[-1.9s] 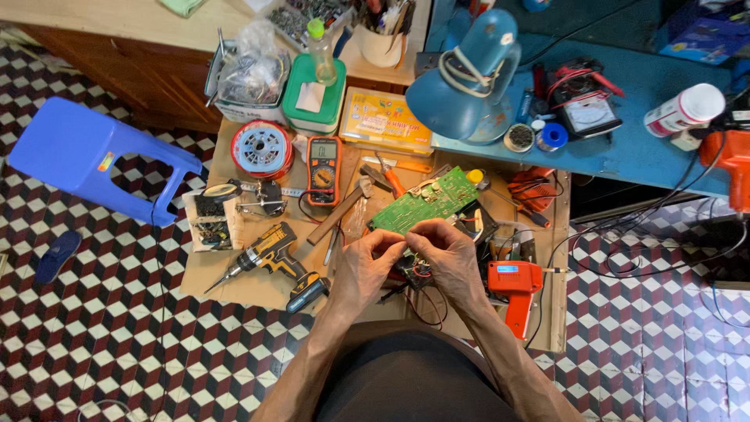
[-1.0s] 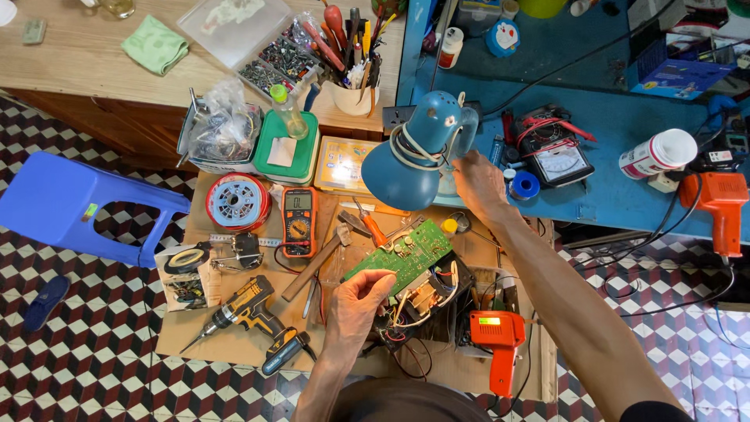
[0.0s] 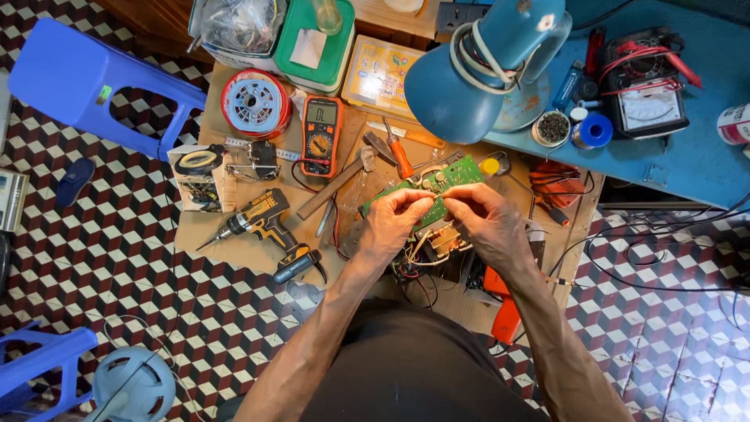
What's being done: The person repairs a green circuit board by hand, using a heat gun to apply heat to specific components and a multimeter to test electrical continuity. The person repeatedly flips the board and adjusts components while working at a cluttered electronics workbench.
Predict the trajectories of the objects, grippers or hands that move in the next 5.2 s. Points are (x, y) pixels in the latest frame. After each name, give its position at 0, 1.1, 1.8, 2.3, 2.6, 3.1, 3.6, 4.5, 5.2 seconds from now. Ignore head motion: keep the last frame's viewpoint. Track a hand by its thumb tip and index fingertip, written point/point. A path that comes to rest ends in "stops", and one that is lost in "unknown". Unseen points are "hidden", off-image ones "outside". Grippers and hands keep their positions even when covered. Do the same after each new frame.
thin green wire: (441, 196) (439, 223) (436, 220) (438, 220) (441, 219) (446, 216) stops
left hand: (428, 202)/(432, 199) (424, 224)/(426, 206) (422, 222)/(429, 217) (427, 220)/(432, 218) (432, 221)/(435, 218) (435, 217)/(436, 216) stops
right hand: (451, 204)/(446, 197) (453, 217)/(451, 215) (448, 220)/(446, 217) (449, 219)/(448, 219) (449, 218)/(449, 219) (467, 212)/(450, 208) (464, 213)/(455, 210) (460, 214)/(443, 211) (457, 210)/(446, 214)

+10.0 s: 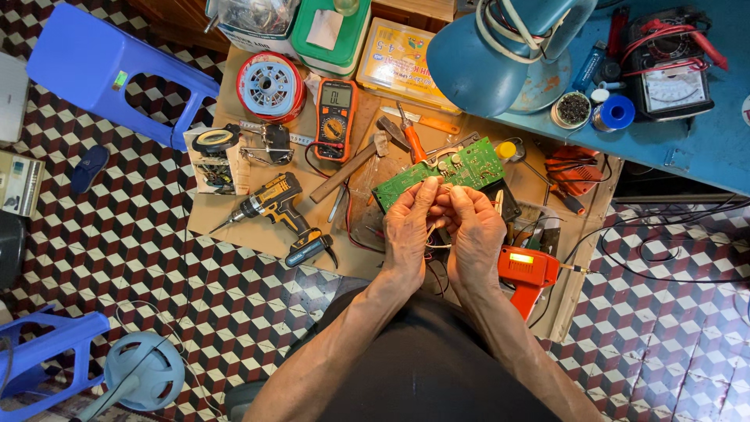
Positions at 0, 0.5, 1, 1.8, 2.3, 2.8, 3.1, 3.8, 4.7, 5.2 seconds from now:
thin green wire: (446, 184) (444, 186) (445, 187) (455, 186) (438, 172) (461, 142) (467, 143) stops
left hand: (429, 182)/(441, 183) (421, 184)/(439, 185) (428, 187)/(443, 183) (444, 187)/(452, 186) (444, 188)/(449, 196) (435, 184)/(430, 175) (436, 169)/(437, 169) (434, 154)/(450, 162) (445, 157)/(454, 156) (448, 157)/(455, 163)
right hand: (459, 190)/(452, 188) (461, 192)/(454, 190) (460, 191)/(454, 189) (464, 195)/(457, 193) (446, 169)/(436, 174) (456, 169)/(449, 167) (456, 172)/(455, 161) (470, 152)/(476, 145) stops

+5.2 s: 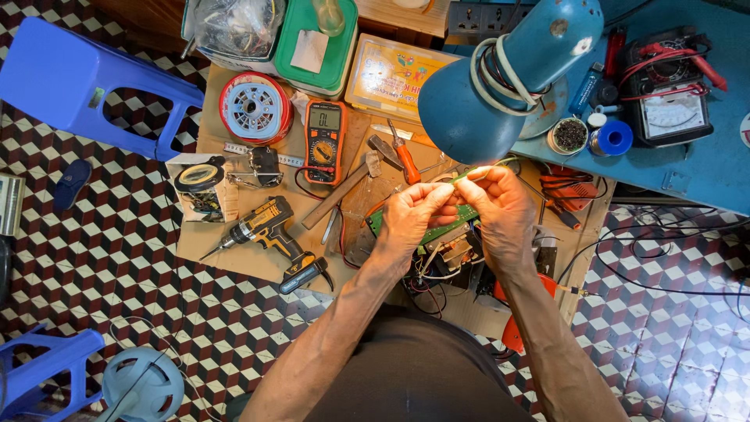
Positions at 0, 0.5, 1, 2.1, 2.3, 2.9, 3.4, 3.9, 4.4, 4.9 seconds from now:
red soldering gun: (521, 297) (521, 297) (521, 297) (540, 297) (615, 338) (551, 282) (547, 274) stops
thin green wire: (468, 172) (463, 176) (491, 159) (524, 207) (531, 203) (504, 184) (499, 182) stops
left hand: (445, 188)/(452, 191) (443, 189)/(450, 192) (448, 197)/(455, 199) (488, 214)/(486, 209) (490, 215)/(491, 207) (469, 198)/(469, 189) (465, 196)/(465, 187) stops
right hand: (466, 182)/(473, 175) (468, 185)/(470, 171) (473, 194)/(472, 176) (529, 324)/(560, 308) (569, 354)/(565, 312) (497, 280)/(499, 268) (505, 272)/(508, 262) (499, 273)/(501, 265) (502, 269)/(505, 263) (494, 270)/(497, 265)

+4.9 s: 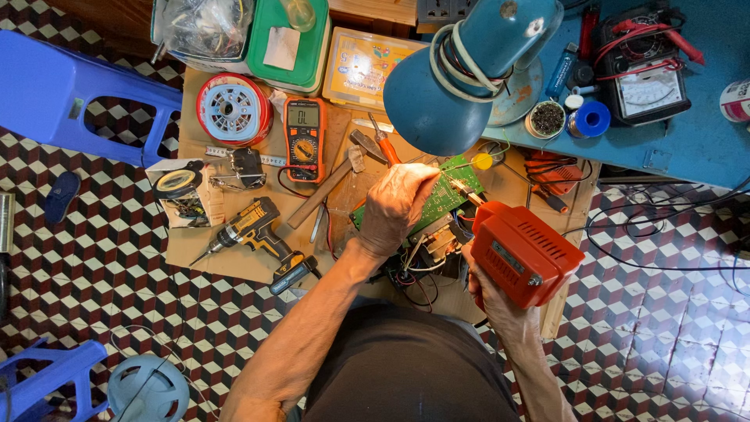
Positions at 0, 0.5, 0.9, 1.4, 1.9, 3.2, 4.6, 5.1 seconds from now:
red soldering gun: (525, 254) (525, 251) (524, 250) (540, 292) (512, 263) stops
thin green wire: (466, 165) (467, 162) (465, 158) (469, 192) (483, 222) (486, 199) (475, 185) (454, 187)
left hand: (433, 181)/(434, 170) (433, 181)/(432, 168) (432, 177)/(430, 167) (444, 197)/(447, 198) (456, 233)/(455, 231) (446, 213)/(442, 201) (446, 199)/(453, 186) (428, 190)/(434, 185)
right hand: (473, 255)/(477, 249) (471, 256)/(474, 251) (472, 256)/(474, 252) (529, 310)/(556, 304) (521, 258)/(520, 247) (470, 193)/(471, 186) (478, 188)/(472, 186) (452, 226)/(437, 225)

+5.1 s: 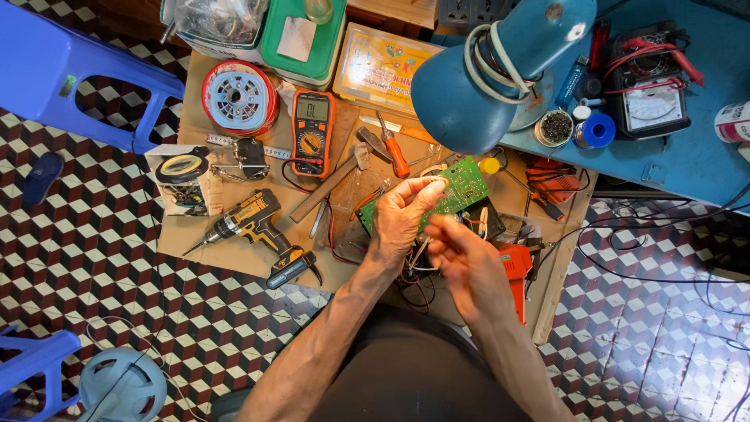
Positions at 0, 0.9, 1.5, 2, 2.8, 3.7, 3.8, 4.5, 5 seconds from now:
thin green wire: (461, 184) (440, 215) (446, 236) (424, 223) (432, 209) (426, 219) (426, 218) (433, 222) (436, 214)
left hand: (435, 185)/(441, 182) (444, 228)/(447, 192) (444, 252)/(445, 236) (407, 230)/(412, 218) (418, 211)/(425, 205) (422, 212)/(423, 222) (423, 212)/(422, 222) (431, 217)/(432, 211) (426, 208)/(432, 212)
right hand: (456, 223)/(441, 221) (455, 216)/(448, 209) (458, 233)/(452, 227) (440, 229)/(435, 217) (441, 213)/(438, 205) (443, 226)/(446, 208) (441, 226)/(446, 209) (450, 219)/(441, 220) (454, 214)/(443, 211)

